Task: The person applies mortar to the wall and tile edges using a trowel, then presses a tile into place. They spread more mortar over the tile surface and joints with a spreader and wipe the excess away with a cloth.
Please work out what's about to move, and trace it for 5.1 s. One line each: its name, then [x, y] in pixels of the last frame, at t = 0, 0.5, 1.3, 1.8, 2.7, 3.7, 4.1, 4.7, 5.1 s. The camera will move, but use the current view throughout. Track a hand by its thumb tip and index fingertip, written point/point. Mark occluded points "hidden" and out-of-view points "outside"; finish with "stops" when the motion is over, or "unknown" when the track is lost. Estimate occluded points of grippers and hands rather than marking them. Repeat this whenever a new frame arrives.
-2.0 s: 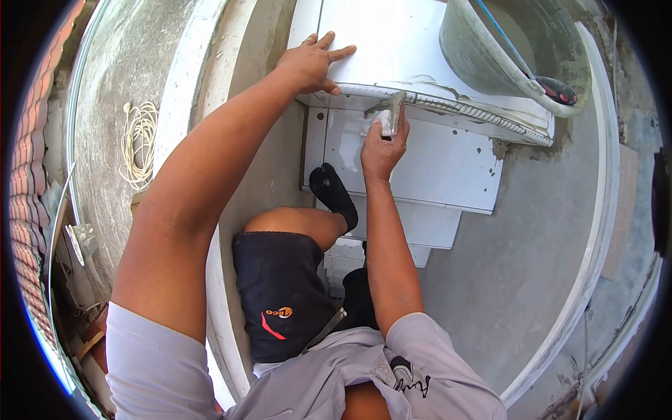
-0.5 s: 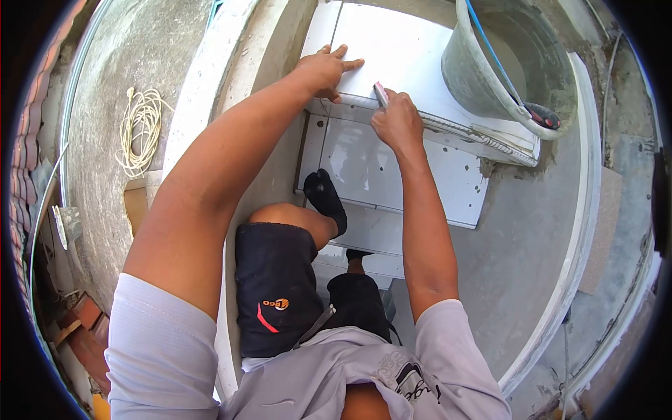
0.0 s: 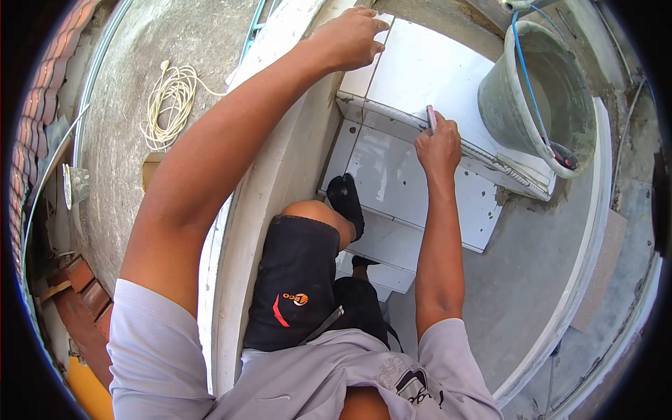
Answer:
pink and white grout spreader: [432, 120] [417, 132] [429, 120] [379, 102] [361, 116] [381, 80] [390, 68] [394, 22] [379, 57]
left hand: [380, 47]/[386, 27] [372, 37]/outside [346, 28]/outside [334, 26]/outside stops
right hand: [430, 134]/[431, 113] [421, 148]/[418, 120] [429, 140]/[434, 115] [388, 114]/[379, 90] [365, 121]/[356, 102] [389, 80]/[364, 78] [403, 69]/[380, 71] [400, 34]/[390, 20] [391, 70]/[375, 53]

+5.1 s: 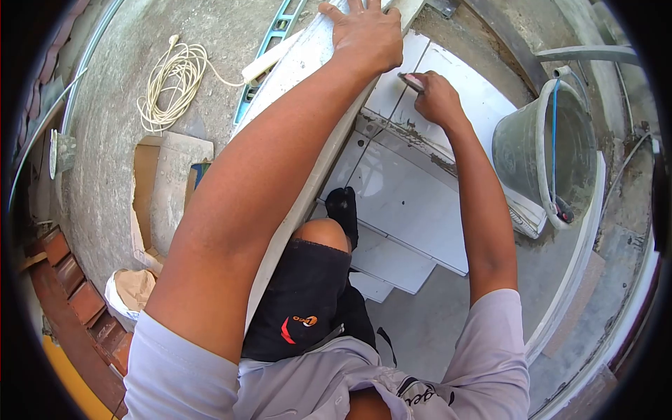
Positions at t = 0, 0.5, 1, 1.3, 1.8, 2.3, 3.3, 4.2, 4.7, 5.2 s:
pink and white grout spreader: [413, 82] [378, 121] [392, 154] [398, 112] [465, 195] [487, 201] [492, 182] [542, 224] [457, 174] [467, 184]
right hand: [422, 98]/[409, 77] [394, 133]/[374, 113] [397, 167]/[389, 146] [412, 123]/[391, 108] [471, 197]/[456, 188] [479, 201]/[494, 195] [485, 181]/[489, 175] [534, 227]/[536, 225] [454, 184]/[458, 170] [458, 192]/[478, 179]

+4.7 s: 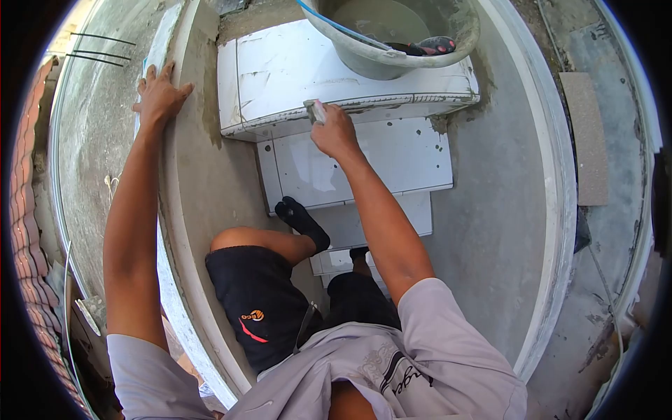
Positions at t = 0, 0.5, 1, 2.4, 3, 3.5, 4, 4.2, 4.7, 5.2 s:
pink and white grout spreader: [317, 112] [340, 112] [448, 154] [456, 158] [461, 116] [446, 121] [437, 121] [417, 126] [438, 122] [402, 123]
left hand: [188, 86]/[170, 60] [185, 85]/[169, 60] [177, 87]/[163, 62] [354, 161]/[348, 143] [351, 158]/[347, 142] unknown
right hand: [318, 123]/[318, 109] [341, 124]/[345, 99] [448, 144]/[450, 140] [452, 157]/[457, 150] [461, 122]/[471, 110] [447, 128]/[455, 116] [435, 130]/[438, 118] [418, 135]/[416, 120] [435, 131]/[442, 124] [402, 135]/[405, 125]

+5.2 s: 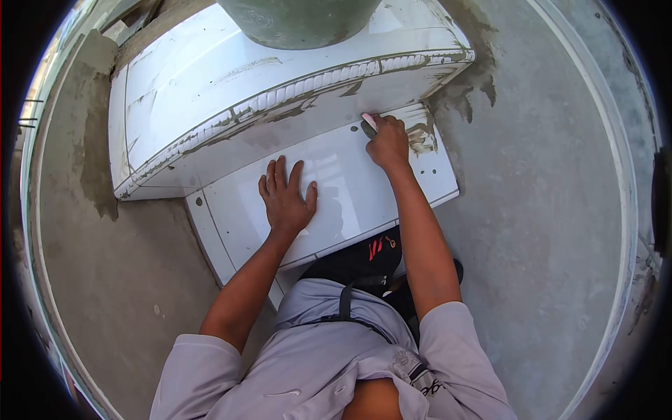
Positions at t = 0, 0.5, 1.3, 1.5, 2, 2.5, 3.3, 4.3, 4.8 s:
pink and white grout spreader: [371, 123] [345, 131] [397, 131] [424, 120] [438, 128] [452, 173] [455, 193] [258, 207] [427, 176]
left hand: [309, 185]/[298, 166] [325, 235]/[316, 219] [330, 233]/[320, 214] stops
right hand: [375, 140]/[376, 124] [344, 148]/[345, 128] [402, 143]/[398, 131] [420, 119]/[422, 113] [416, 121]/[417, 120] [448, 173]/[450, 172] [458, 195]/[463, 179] [260, 205]/[249, 206] [433, 186]/[419, 174]

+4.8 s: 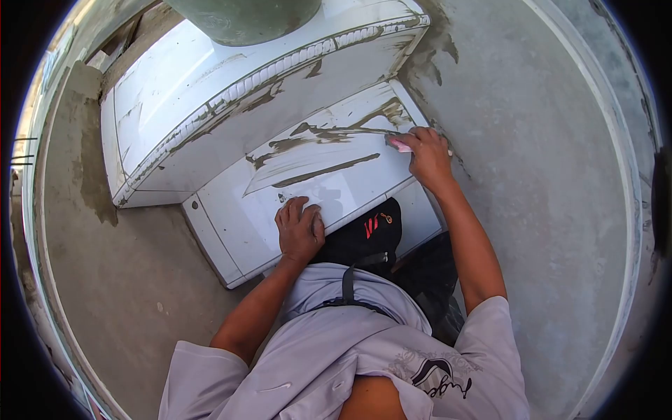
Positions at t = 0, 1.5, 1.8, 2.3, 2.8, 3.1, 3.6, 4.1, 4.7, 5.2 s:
pink and white grout spreader: [407, 144] [416, 125] [440, 135] [433, 162] [441, 166] [443, 171] [441, 165] [438, 142] [448, 178] [438, 197]
left hand: [317, 219]/[316, 209] [259, 214]/[254, 204] [262, 210]/[256, 202] [261, 208]/[256, 201] stops
right hand: [414, 152]/[399, 143] [420, 141]/[420, 121] [438, 147]/[438, 129] [437, 172]/[437, 156] [446, 179]/[445, 159] [445, 186]/[448, 164] [444, 178]/[445, 157] [415, 133]/[416, 132] [444, 178]/[446, 162] [437, 189]/[442, 182]

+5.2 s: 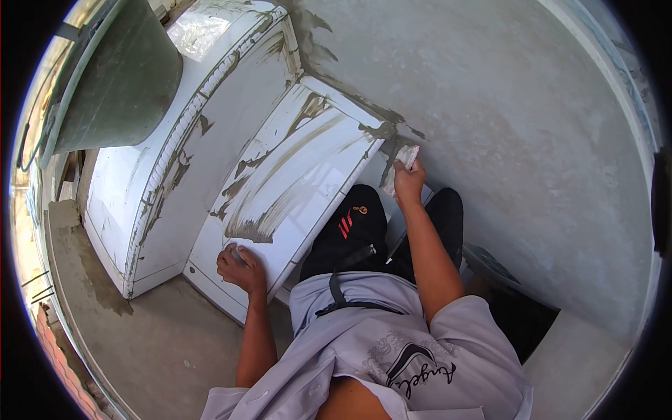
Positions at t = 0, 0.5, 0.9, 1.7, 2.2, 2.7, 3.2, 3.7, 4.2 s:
pink and white grout spreader: [401, 167] [395, 161] [389, 158] [388, 165] [387, 163] [383, 162] [394, 153] [378, 167] [379, 157]
left hand: [240, 248]/[232, 246] [240, 248]/[233, 246] [240, 247]/[232, 244] [271, 250]/[257, 249] stops
right hand: [396, 160]/[399, 150] [392, 152]/[396, 143] [384, 153]/[387, 145] [383, 167]/[382, 160] [382, 165]/[382, 158] [381, 157]/[381, 152] [392, 155]/[393, 146] [382, 162]/[380, 159] [373, 160]/[375, 156]

